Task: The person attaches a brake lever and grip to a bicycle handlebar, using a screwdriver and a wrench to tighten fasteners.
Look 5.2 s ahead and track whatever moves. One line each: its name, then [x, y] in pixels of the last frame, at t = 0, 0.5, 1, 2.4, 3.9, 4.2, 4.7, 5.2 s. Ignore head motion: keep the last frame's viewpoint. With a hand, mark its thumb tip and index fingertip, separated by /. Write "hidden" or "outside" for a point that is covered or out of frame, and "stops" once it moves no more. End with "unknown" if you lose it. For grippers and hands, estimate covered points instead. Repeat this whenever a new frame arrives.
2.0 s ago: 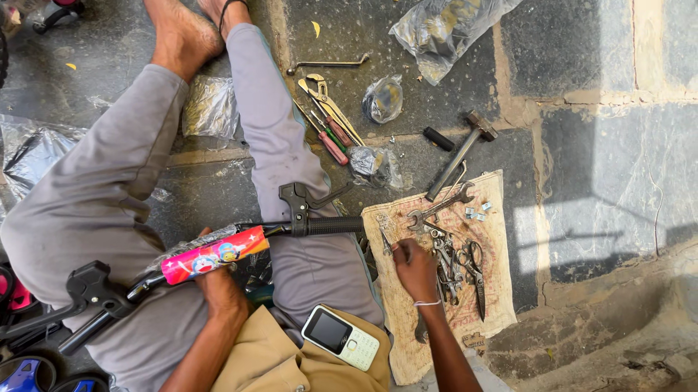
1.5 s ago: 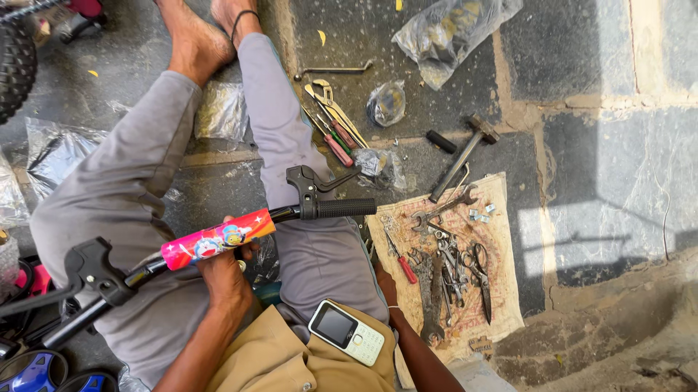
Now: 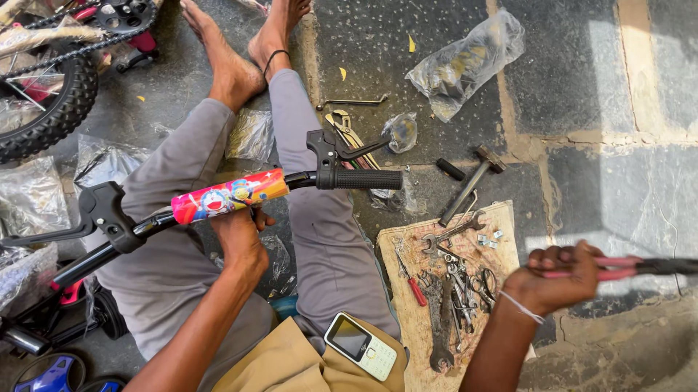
black bicycle handlebar with colorful pad and brake levers: [230, 197] [206, 199] [216, 194] [236, 206] [245, 184] [259, 182] [273, 192] [276, 202]
black rubber handlebar grip: [450, 169] [450, 169] [450, 169] [450, 169] [416, 163] [396, 185] [359, 204] [360, 215]
red-handled pliers: [622, 267] [583, 250] [572, 232] [379, 263] hidden hidden hidden hidden
left hand: [249, 191]/[248, 196] [223, 185]/[228, 191] [229, 180]/[237, 186] [246, 185]/[249, 199] [241, 190]/[232, 180] [243, 193]/[233, 181] [257, 201]/[252, 191] [259, 213]/[254, 199]
right hand: [580, 246]/[583, 247] [576, 250]/[568, 235] [533, 236]/[548, 227] [378, 275]/[386, 281] [419, 158]/[412, 147] [379, 193]/[376, 170] [346, 221]/[342, 190] [332, 231]/[340, 211]

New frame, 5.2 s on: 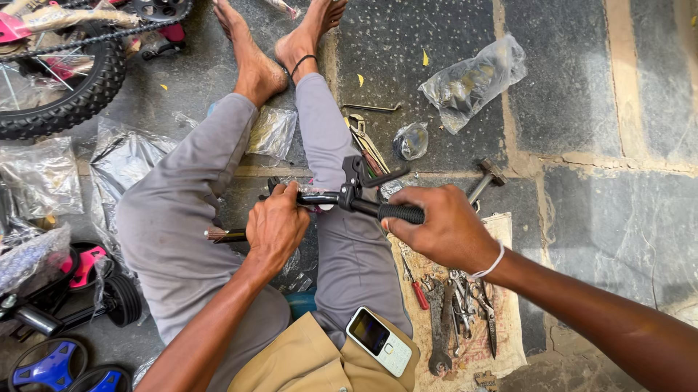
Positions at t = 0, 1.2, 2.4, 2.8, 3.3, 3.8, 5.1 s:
black bicycle handlebar with colorful pad and brake levers: [314, 199] [285, 177] [295, 155] [294, 149] [300, 141] [289, 136] [190, 141]
black rubber handlebar grip: [404, 213] [332, 173] [349, 152] [348, 149] [360, 143] [346, 133] [14, 216]
red-handled pliers: hidden hidden [458, 170] [558, 217] [626, 280] outside [554, 219]
left hand: [298, 208]/[294, 195] [266, 187]/[261, 174] [278, 165]/[267, 156] [272, 156]/[268, 145] [280, 152]/[271, 144] [264, 142]/[259, 132] [177, 130]/[203, 133]
right hand: [386, 224]/[391, 207] [425, 171]/[414, 168] [452, 203]/[475, 169] [493, 195]/[514, 166] [519, 201]/[559, 168] [475, 182]/[522, 142] [538, 223]/[545, 200]

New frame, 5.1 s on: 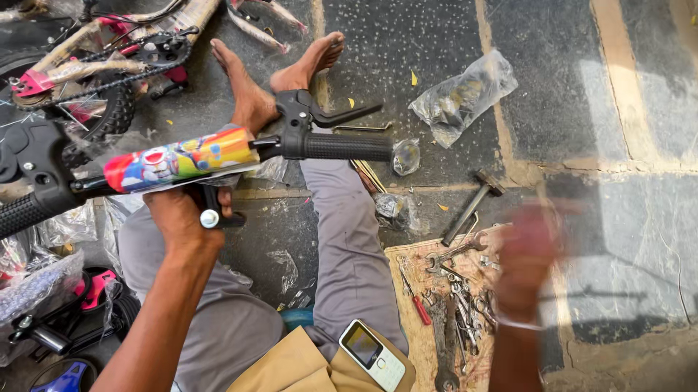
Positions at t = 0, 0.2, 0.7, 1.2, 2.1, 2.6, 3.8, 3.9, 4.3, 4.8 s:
black bicycle handlebar with colorful pad and brake levers: [182, 160] [196, 162] [220, 181] [256, 199] [269, 227] [265, 233] [274, 231] [276, 233] [268, 235] [282, 238]
black rubber handlebar grip: [16, 216] [37, 214] [56, 225] [110, 228] [142, 256] [135, 264] [165, 256] [163, 257] [157, 262] [152, 257]
red-handled pliers: [534, 229] [639, 309] [425, 269] [400, 302] stops
white keypad mobile phone: [372, 355] [372, 355] [372, 355] [372, 355] [525, 340] outside stops
left hand: [170, 151]/[195, 153] [183, 155]/[213, 159] [202, 164]/[222, 166] [234, 188]/[253, 197] [246, 209]/[255, 219] [244, 214]/[255, 228] [256, 219]/[260, 227] [259, 219]/[266, 230] [251, 231]/[260, 234] [262, 219]/[270, 234]
right hand: [522, 233]/[526, 211] [532, 228]/[529, 228] [419, 282]/[424, 290] [429, 249]/[439, 244] [498, 334]/[523, 324] [438, 331]/[455, 327] [332, 241]/[312, 199] [329, 251]/[312, 189] [367, 242]/[378, 224] [353, 259]/[368, 248]

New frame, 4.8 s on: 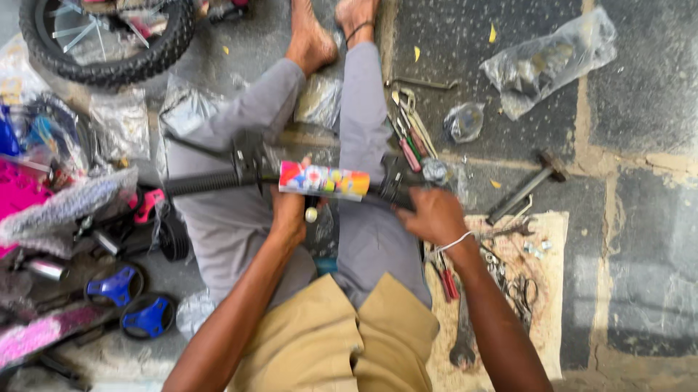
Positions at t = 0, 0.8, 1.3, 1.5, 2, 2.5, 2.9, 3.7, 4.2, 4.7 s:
black bicycle handlebar with colorful pad and brake levers: [324, 182] [343, 110] [341, 122] [344, 124] [342, 133] [340, 134] [339, 134] [342, 136] [338, 127] [320, 128]
black rubber handlebar grip: [200, 183] [218, 103] [254, 112] [246, 113] [259, 135] [257, 132] [255, 136] [263, 131] [264, 138] [264, 146]
long pink-handled screwdriver: [402, 140] [402, 140] [402, 140] [402, 140] [402, 140] [402, 140] [402, 140] [402, 140] [402, 140] [392, 128]
left hand: [306, 160]/[313, 176] [318, 136]/[316, 113] [311, 140]/[308, 119] [273, 95]/[272, 92] [299, 111]/[292, 114] [297, 111]/[285, 115] [303, 109]/[282, 117] [270, 123]/[257, 127] [276, 142]/[264, 133] [275, 155]/[260, 141]
right hand: [394, 213]/[411, 205] [427, 149]/[448, 145] [398, 151]/[416, 149] [403, 152]/[415, 149] [411, 155]/[413, 139] [408, 157]/[413, 143] [400, 157]/[410, 139] [408, 164]/[416, 160] [414, 141]/[416, 132] [396, 139]/[409, 133]

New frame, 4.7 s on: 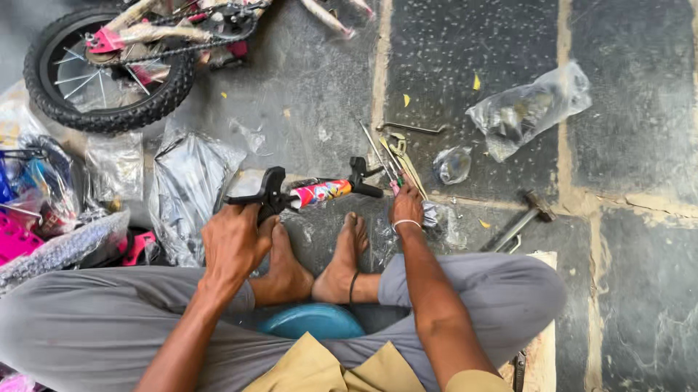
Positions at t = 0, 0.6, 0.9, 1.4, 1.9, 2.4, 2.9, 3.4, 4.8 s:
black bicycle handlebar with colorful pad and brake levers: [321, 193] [315, 207] [328, 233] stops
black rubber handlebar grip: [265, 211] [256, 227] [252, 234] [244, 246] [242, 248] [251, 246] [252, 243] [254, 248] hidden
long pink-handled screwdriver: [390, 176] [412, 192] [398, 280] [389, 293] [378, 278] [382, 274] [377, 286] [382, 283] [374, 292]
left hand: [275, 219]/[261, 206] [265, 228]/[263, 221] [267, 236]/[270, 229] [267, 238]/[271, 228] [269, 237]/[274, 226] [277, 236]/[280, 225] [278, 235]/[280, 223] [280, 237]/[284, 227] [278, 240]/[285, 226]
right hand: [394, 187]/[407, 181] [414, 204]/[425, 206] [402, 297]/[402, 276] [390, 310]/[391, 290] [399, 307]/[381, 281] [386, 295]/[391, 289] [382, 308]/[382, 306] [382, 306]/[386, 279] [389, 325]/[386, 294]

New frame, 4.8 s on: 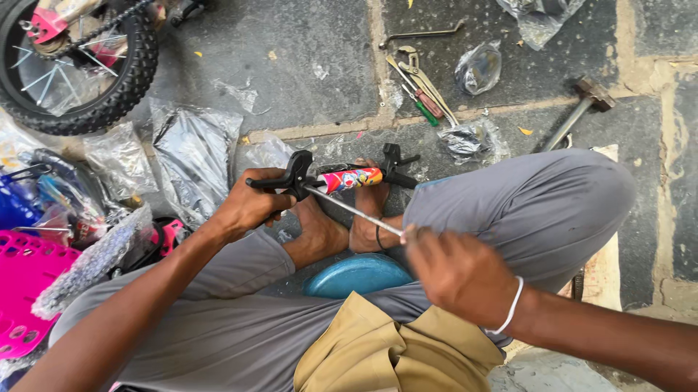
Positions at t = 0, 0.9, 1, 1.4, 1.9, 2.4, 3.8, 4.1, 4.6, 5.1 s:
black bicycle handlebar with colorful pad and brake levers: [350, 180] [340, 171] [332, 170] [320, 183] [329, 145] [313, 256] [315, 210] [311, 216] [312, 217] [318, 217]
black rubber handlebar grip: hidden [257, 205] [238, 221] [228, 296] [297, 256] [307, 384] [331, 314] [329, 315] [335, 319] [344, 309]
long pink-handled screwdriver: [404, 235] [403, 230] [458, 210] [474, 115] outside outside [492, 242] [493, 236] [494, 236] [490, 291]
left hand: [294, 198]/[299, 182] [275, 187]/[278, 176] [252, 200]/[257, 187] [229, 264]/[240, 257] [237, 295]/[250, 283] [348, 146]/[324, 76] [323, 124]/[287, 96] [315, 119]/[283, 97] [317, 119]/[282, 98] [320, 130]/[284, 89]
right hand: [428, 263]/[418, 232] [414, 255]/[412, 242] [434, 218]/[439, 209] [457, 125]/[447, 122] outside outside [525, 304]/[496, 274] [517, 324]/[492, 282] [544, 318]/[545, 255] [535, 386]/[504, 325]

